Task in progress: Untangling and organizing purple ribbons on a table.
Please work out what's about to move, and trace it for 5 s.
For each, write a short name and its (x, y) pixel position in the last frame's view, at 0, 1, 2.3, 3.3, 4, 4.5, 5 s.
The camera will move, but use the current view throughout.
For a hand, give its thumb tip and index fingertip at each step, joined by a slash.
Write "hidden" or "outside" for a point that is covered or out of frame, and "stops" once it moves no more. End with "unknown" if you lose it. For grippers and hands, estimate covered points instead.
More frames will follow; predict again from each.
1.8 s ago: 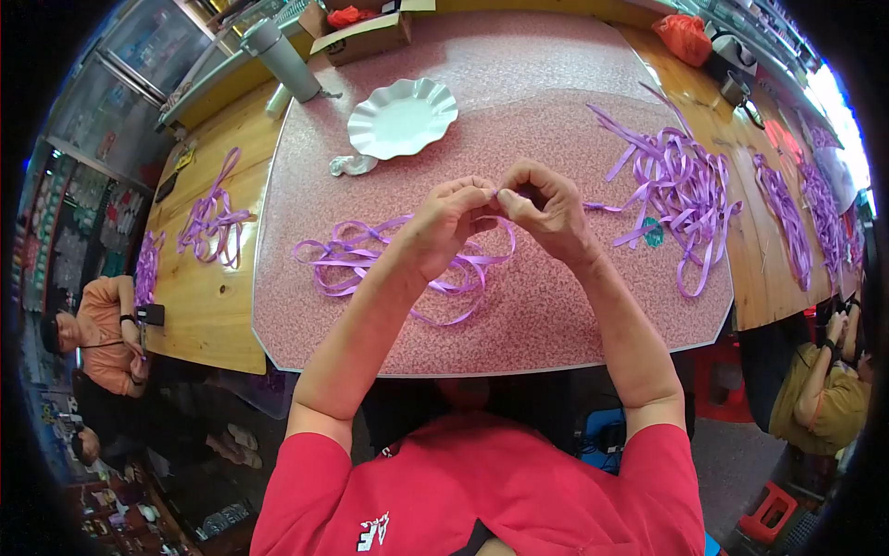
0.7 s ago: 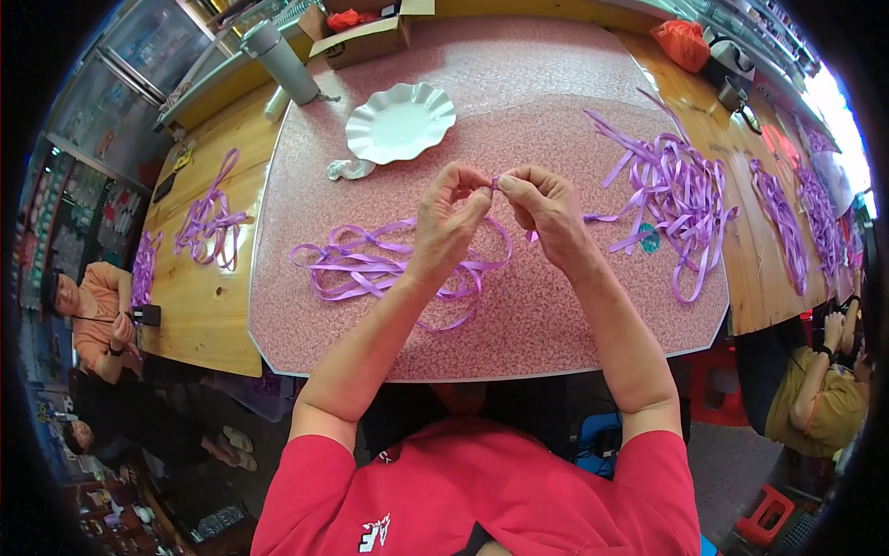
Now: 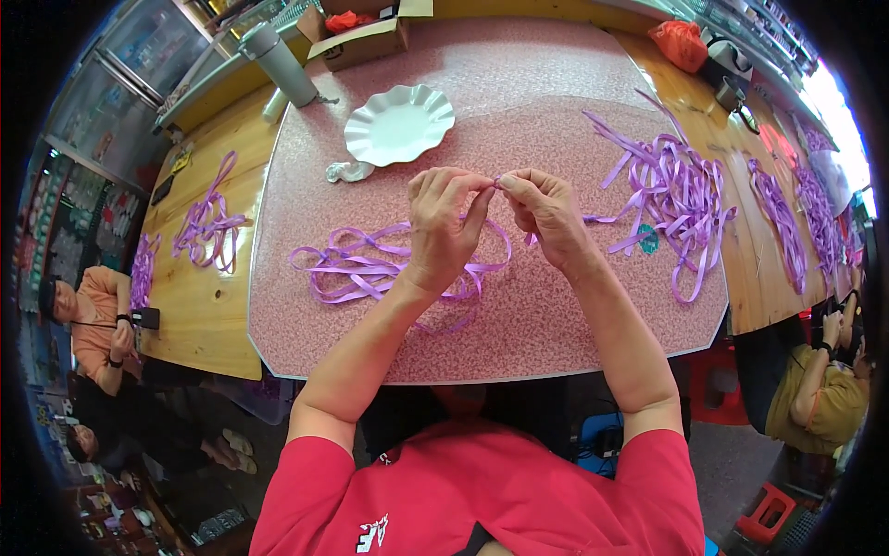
purple ribbon: (497, 185) (487, 185) (466, 215) (572, 199) (500, 269) (339, 256) (328, 263)
left hand: (488, 192)/(484, 184) (482, 191)/(475, 181) (448, 221)/(452, 216) (451, 246)/(459, 250) (389, 263)/(387, 265) (319, 259)/(335, 258) (312, 264)/(330, 264)
right hand: (507, 177)/(504, 188) (494, 191)/(491, 184) (478, 219)/(487, 214) (761, 65)/(734, 55) (607, 166)/(607, 146) (343, 257)/(350, 227) (338, 269)/(336, 254)

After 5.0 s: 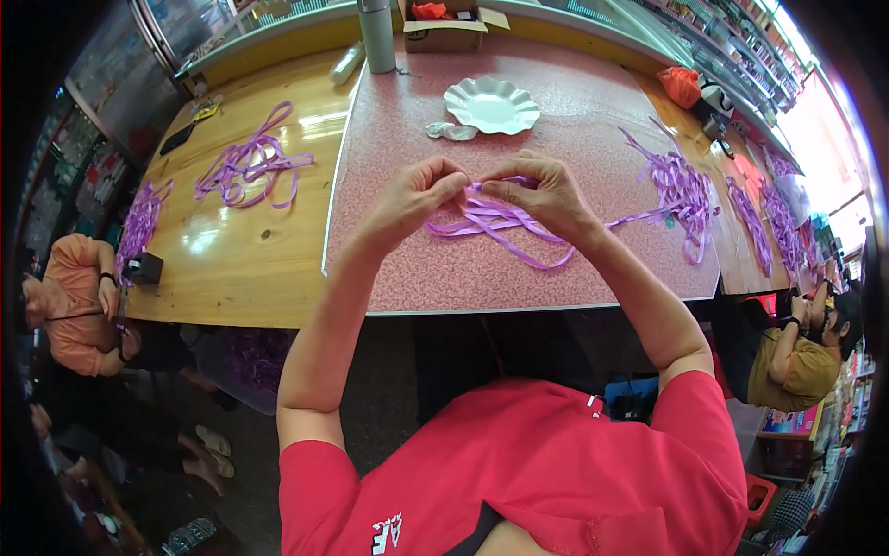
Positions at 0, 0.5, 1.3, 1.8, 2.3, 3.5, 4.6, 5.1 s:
purple ribbon: (479, 186) (509, 188) (540, 173) (598, 237) (556, 166) (554, 161) (582, 230) (588, 242)
left hand: (472, 181)/(472, 191) (502, 190)/(499, 177) (521, 174)/(526, 175) (560, 186)/(563, 175) (559, 180)/(554, 171) (547, 158)/(546, 157) (557, 165)/(556, 171) (557, 171)/(558, 162)
right hand: (489, 193)/(485, 181) (514, 190)/(511, 184) (554, 174)/(547, 175) (567, 176)/(565, 190) (559, 167)/(559, 177) (556, 167)/(553, 165) (570, 165)/(567, 171) (568, 166)/(566, 175)

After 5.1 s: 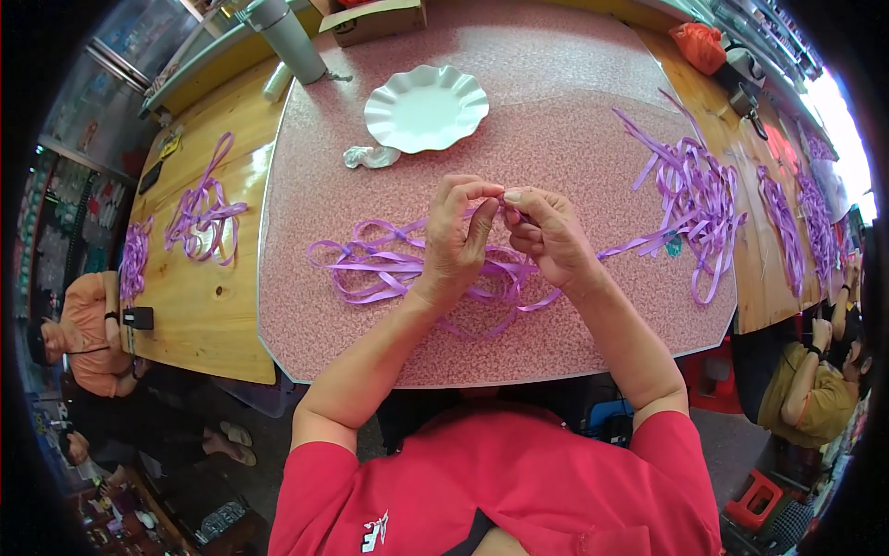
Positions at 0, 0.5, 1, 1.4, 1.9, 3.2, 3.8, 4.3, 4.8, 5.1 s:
purple ribbon: (535, 303) (538, 301) (550, 299) (552, 297) (563, 296) (561, 323) (569, 266) (543, 297) (448, 238) (439, 218)
left hand: (495, 203)/(495, 191) (494, 207)/(493, 196) (494, 207)/(484, 202) (495, 208)/(485, 200) (501, 210)/(492, 204) (456, 294)/(453, 290) (430, 269)/(427, 222) (529, 305)/(541, 280) (266, 245)/(277, 251) (207, 242)/(222, 251)
right hand: (512, 193)/(511, 205) (513, 193)/(512, 205) (503, 209)/(503, 202) (508, 210)/(511, 203) (514, 214)/(513, 201) (493, 284)/(507, 275) (608, 251)/(609, 235) (556, 301)/(552, 295) (613, 242)/(614, 244) (652, 229)/(652, 232)

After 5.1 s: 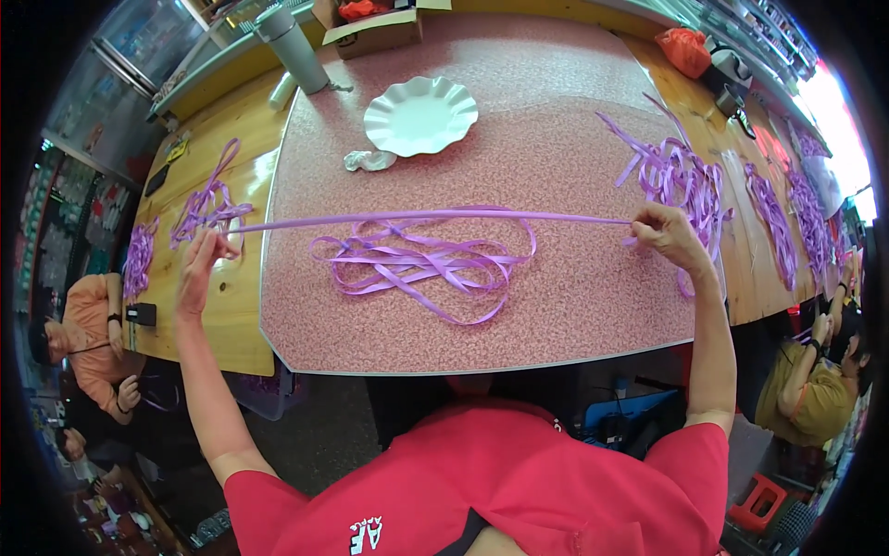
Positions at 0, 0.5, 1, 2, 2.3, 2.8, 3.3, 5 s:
purple ribbon: (431, 214) (474, 228) (508, 200) (493, 214) (492, 221) (510, 217) (505, 204) (496, 208)
left hand: (215, 236)/(229, 245) (361, 222)/(380, 218) (516, 188)/(553, 170) (495, 232)/(497, 233) (499, 237)/(492, 232) (476, 197)/(481, 197) (488, 200)/(492, 195) (494, 219)/(486, 216)
right hand: (636, 224)/(636, 228) (622, 216)/(614, 200) (628, 233)/(621, 215) (521, 222)/(508, 205) (501, 225)/(496, 213) (514, 202)/(505, 188) (515, 199)/(508, 190) (508, 217)/(500, 205)

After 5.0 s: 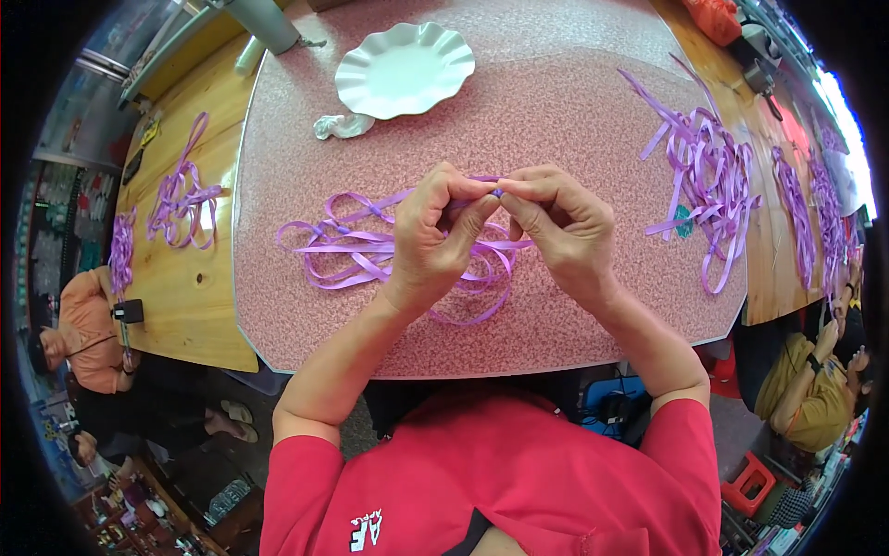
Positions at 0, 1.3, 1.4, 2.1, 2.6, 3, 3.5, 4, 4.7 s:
purple ribbon: (497, 192) (504, 199) (504, 196) (489, 209) stops
purple ribbon: (667, 117) (667, 117) (667, 117) (667, 117) (678, 119) (677, 97) (756, 81) (653, 154) (567, 233)
left hand: (494, 200)/(485, 197) (488, 211)/(498, 219) (487, 207)/(500, 217) (346, 200)/(333, 202) (469, 233)/(460, 227) (447, 196)/(437, 192) (420, 118)/(396, 95) (464, 131)/(459, 90) (505, 194)/(513, 175)
right hand: (513, 200)/(503, 184) (506, 220)/(503, 201) (506, 219)/(502, 200) (694, 124)/(692, 117) (622, 80)/(628, 75) (656, 43)/(648, 53) unknown

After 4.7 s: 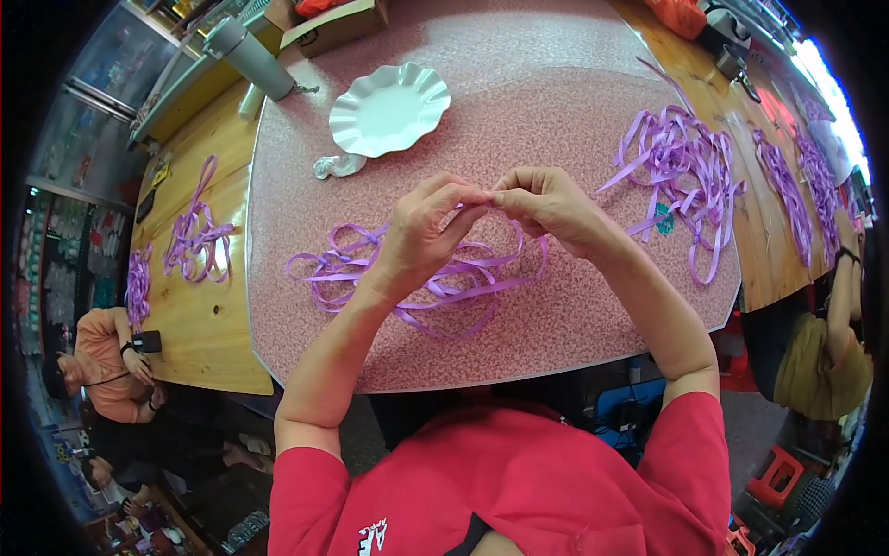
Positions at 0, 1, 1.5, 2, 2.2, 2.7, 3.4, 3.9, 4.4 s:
purple ribbon: (545, 243) (528, 218) (517, 210) (520, 237) (533, 252) (520, 243) (515, 227) (515, 214) (521, 214)
left hand: (483, 214)/(487, 195) (471, 223)/(470, 205) (443, 219)/(447, 222) (472, 214)/(468, 205) (480, 224)/(478, 213) (474, 202)/(478, 204) (473, 205)/(475, 207) (479, 215)/(476, 209) (479, 214)/(475, 212)
right hand: (492, 197)/(494, 205) (485, 215)/(488, 208) (489, 212)/(490, 205) (488, 204)/(485, 206) (487, 201)/(483, 210) (500, 202)/(495, 200) (492, 217)/(493, 209) (490, 210)/(496, 206) (493, 209)/(493, 207)

